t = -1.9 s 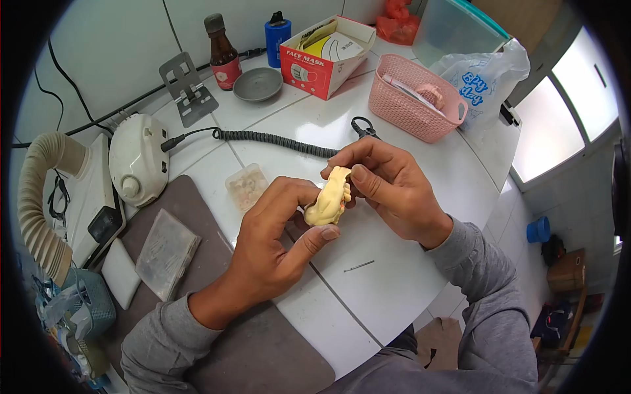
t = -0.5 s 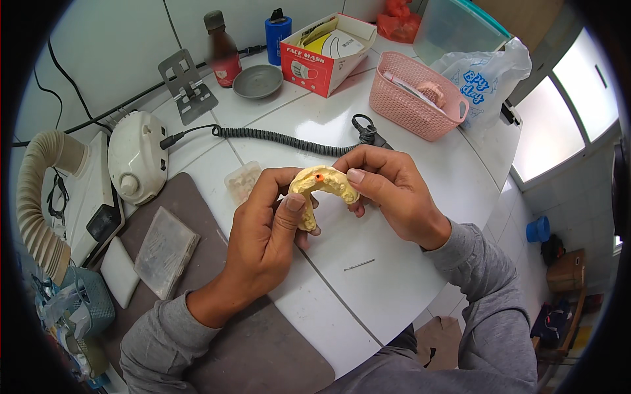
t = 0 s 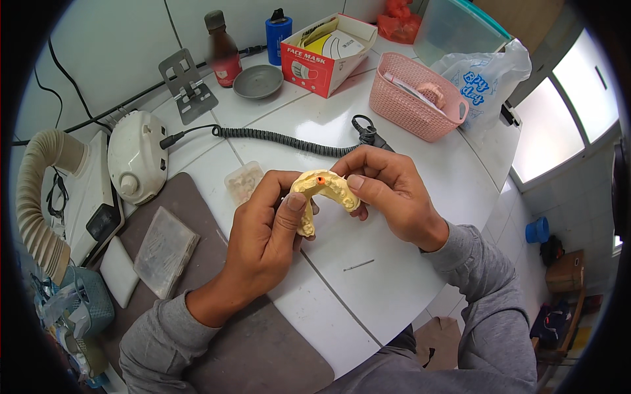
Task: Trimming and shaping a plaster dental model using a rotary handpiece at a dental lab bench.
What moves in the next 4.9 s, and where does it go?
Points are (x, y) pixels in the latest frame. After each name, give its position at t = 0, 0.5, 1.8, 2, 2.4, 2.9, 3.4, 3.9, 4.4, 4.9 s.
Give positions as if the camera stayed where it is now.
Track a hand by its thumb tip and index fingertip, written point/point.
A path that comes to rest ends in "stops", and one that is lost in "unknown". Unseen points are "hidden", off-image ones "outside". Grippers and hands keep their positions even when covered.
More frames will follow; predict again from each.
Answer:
yellow plaster dental model: (320, 183) (318, 184) (316, 187) (314, 189) (319, 194) (319, 194) (315, 193) (320, 195) stops
left hand: (300, 191)/(313, 188) (306, 193)/(315, 188) (302, 194)/(307, 173) (312, 202)/(315, 170) (325, 219)/(322, 174) (327, 221)/(323, 169) (321, 212)/(321, 166) (328, 222)/(327, 171) stops
right hand: (350, 181)/(333, 181) (343, 187)/(335, 179) (335, 208)/(331, 172) (338, 199)/(338, 170) (335, 203)/(340, 171) (334, 206)/(339, 174) (336, 199)/(333, 167) (330, 210)/(337, 173) (335, 207)/(334, 170) (337, 208)/(336, 174)

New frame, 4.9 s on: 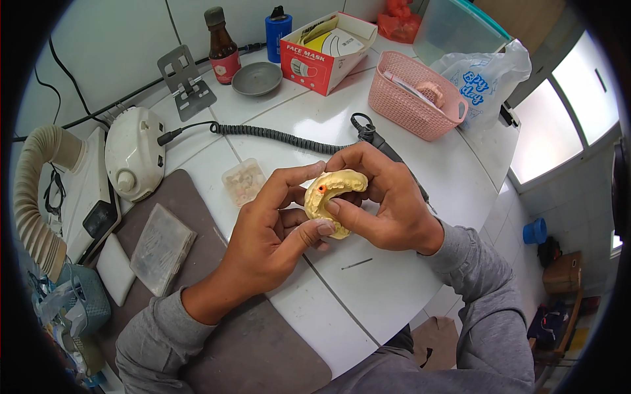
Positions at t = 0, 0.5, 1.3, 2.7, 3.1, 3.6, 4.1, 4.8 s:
yellow plaster dental model: (317, 194) (320, 191) (323, 189) (320, 180) (315, 192) (317, 200) (317, 205) (321, 198)
left hand: (325, 219)/(323, 168) (325, 221)/(319, 169) (316, 209)/(319, 175) (323, 216)/(307, 164) (311, 203)/(312, 174) (319, 212)/(313, 183) (318, 221)/(312, 188) (330, 226)/(318, 183)
right hand: (335, 206)/(334, 171) (339, 202)/(336, 168) (351, 185)/(333, 172) (344, 172)/(325, 174) (338, 197)/(324, 185) (335, 200)/(330, 198) (333, 203)/(327, 205) (338, 189)/(331, 200)

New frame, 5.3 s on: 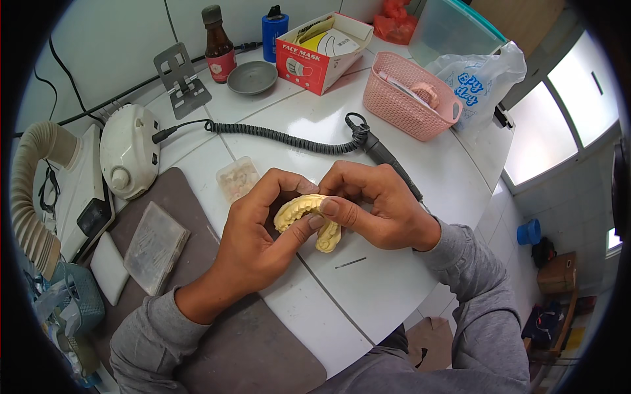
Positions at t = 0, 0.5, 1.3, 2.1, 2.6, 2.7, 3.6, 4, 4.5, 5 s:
yellow plaster dental model: (310, 205) (311, 204) (333, 218) (319, 182) (315, 192) (314, 192) stops
left hand: (319, 219)/(310, 194) (310, 220)/(311, 193) (310, 213)/(310, 199) (307, 201)/(301, 164) (325, 224)/(318, 168) (324, 225)/(316, 169) (322, 217)/(313, 174) stops
right hand: (324, 210)/(326, 202) (325, 208)/(326, 201) (324, 198)/(327, 201) (326, 202)/(316, 168) (328, 201)/(319, 168) (326, 203)/(317, 169) (329, 205)/(314, 173) stops

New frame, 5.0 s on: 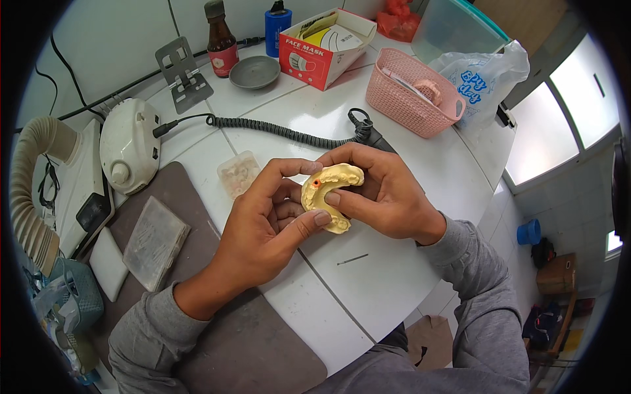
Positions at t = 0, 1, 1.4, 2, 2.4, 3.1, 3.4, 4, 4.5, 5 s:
yellow plaster dental model: (314, 191) (314, 190) (304, 176) (302, 164) (291, 160) (289, 174) stops
dark rotary handpiece with coiled cord: (384, 146) (384, 146) (384, 146) (384, 169) (376, 160) (346, 159) (344, 159) (345, 158) (343, 161) (341, 162)
left hand: (324, 214)/(317, 170) (326, 213)/(318, 168) (315, 194)/(302, 151) (310, 178)/(308, 143) (308, 172)/(297, 146) (314, 192)/(299, 151) (314, 195)/(298, 154) (319, 199)/(305, 156) (318, 199)/(300, 147) (320, 201)/(303, 146)
right hand: (331, 199)/(317, 169) (331, 199)/(316, 167) (419, 119)/(406, 109) (398, 175)/(375, 162) (378, 160)/(377, 141) (323, 152)/(343, 145) (325, 152)/(345, 147) (336, 154)/(341, 146) (334, 159)/(338, 149) (333, 159)/(338, 150)

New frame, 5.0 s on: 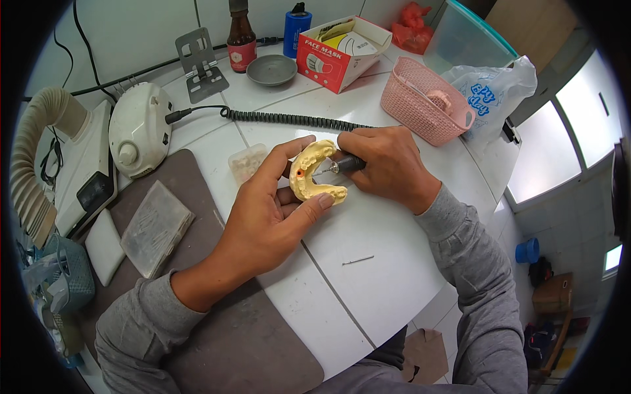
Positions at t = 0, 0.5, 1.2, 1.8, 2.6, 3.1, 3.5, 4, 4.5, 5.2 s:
right hand: (343, 161)/(349, 152) (342, 166)/(346, 155) (348, 169)/(344, 158) (352, 169)/(348, 158) (355, 170)/(346, 157) (357, 171)/(346, 157) (353, 170)/(347, 159) (352, 173)/(345, 161) (351, 170)/(347, 159) (345, 167)/(347, 156)

